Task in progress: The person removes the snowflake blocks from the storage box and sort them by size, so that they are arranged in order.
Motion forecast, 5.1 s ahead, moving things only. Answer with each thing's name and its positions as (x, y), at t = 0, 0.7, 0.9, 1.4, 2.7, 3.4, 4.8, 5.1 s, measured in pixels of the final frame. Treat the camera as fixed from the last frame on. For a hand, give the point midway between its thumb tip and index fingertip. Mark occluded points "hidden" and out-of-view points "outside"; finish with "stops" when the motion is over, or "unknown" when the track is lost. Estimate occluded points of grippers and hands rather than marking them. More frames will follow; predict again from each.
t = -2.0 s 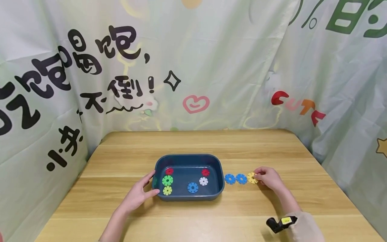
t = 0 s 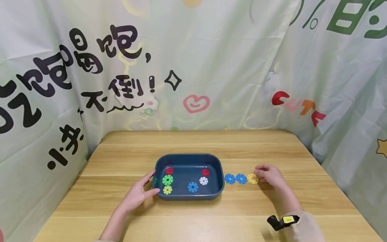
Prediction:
green snowflake block: (167, 180) (167, 180) (167, 180) (167, 180) (167, 180) (168, 181) (176, 178) (182, 172)
right hand: (259, 172) (245, 158) (236, 155) (205, 154) (172, 178) (171, 182) (180, 176) (187, 171)

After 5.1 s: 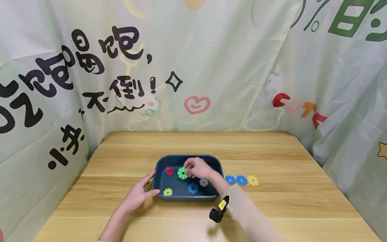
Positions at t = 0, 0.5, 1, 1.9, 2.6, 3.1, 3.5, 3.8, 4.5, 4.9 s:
green snowflake block: (183, 173) (192, 164) (208, 157) (254, 162) (267, 177) (264, 179) stops
right hand: (187, 172) (198, 163) (215, 156) (261, 163) (273, 176) (272, 179) (273, 179) (272, 180) (274, 178) (273, 172)

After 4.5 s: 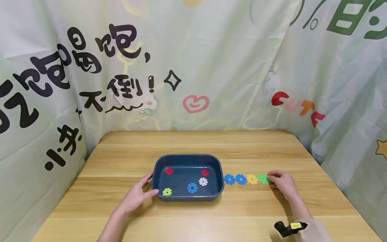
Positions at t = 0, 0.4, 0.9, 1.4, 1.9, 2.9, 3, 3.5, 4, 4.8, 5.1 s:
blue snowflake block: (192, 188) (192, 188) (192, 188) (192, 188) (192, 188) (192, 188) (192, 188) (192, 188) (192, 187) (191, 181) (192, 171)
right hand: (273, 177) (272, 171) (257, 157) (236, 153) (212, 154) (195, 173) (194, 174) (193, 180) (195, 188) (194, 181) (194, 172)

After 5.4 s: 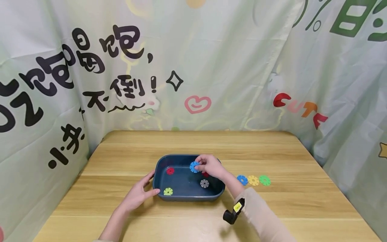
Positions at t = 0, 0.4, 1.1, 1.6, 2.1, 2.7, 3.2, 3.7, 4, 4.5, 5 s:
blue snowflake block: (195, 167) (201, 163) (219, 157) (236, 158) (250, 160) (267, 167) (277, 173) (281, 178) (278, 180) stops
right hand: (198, 167) (204, 163) (223, 157) (240, 157) (255, 160) (270, 166) (281, 172) (287, 177) (285, 179) stops

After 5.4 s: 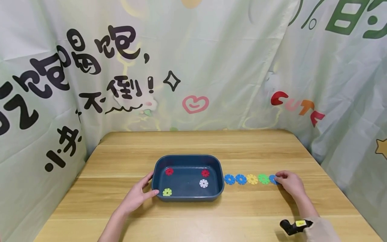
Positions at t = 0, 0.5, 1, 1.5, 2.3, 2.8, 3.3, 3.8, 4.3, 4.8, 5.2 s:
right hand: (281, 178) (282, 177) (279, 167) (264, 156) (219, 152) (196, 157) (179, 170) (171, 181) (170, 189) (170, 192) (171, 193)

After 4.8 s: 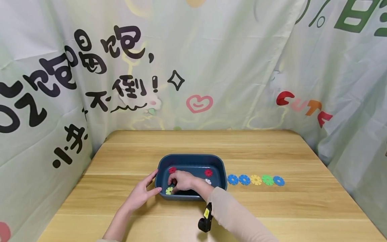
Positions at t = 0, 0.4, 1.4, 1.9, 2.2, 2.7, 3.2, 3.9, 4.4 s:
small lime snowflake block: (170, 191) (170, 191) (171, 183) (180, 172) (186, 166) (199, 159) (218, 156) (253, 160) (277, 169)
right hand: (172, 191) (174, 192) (175, 183) (184, 172) (190, 165) (204, 159) (224, 156) (260, 162) (285, 170)

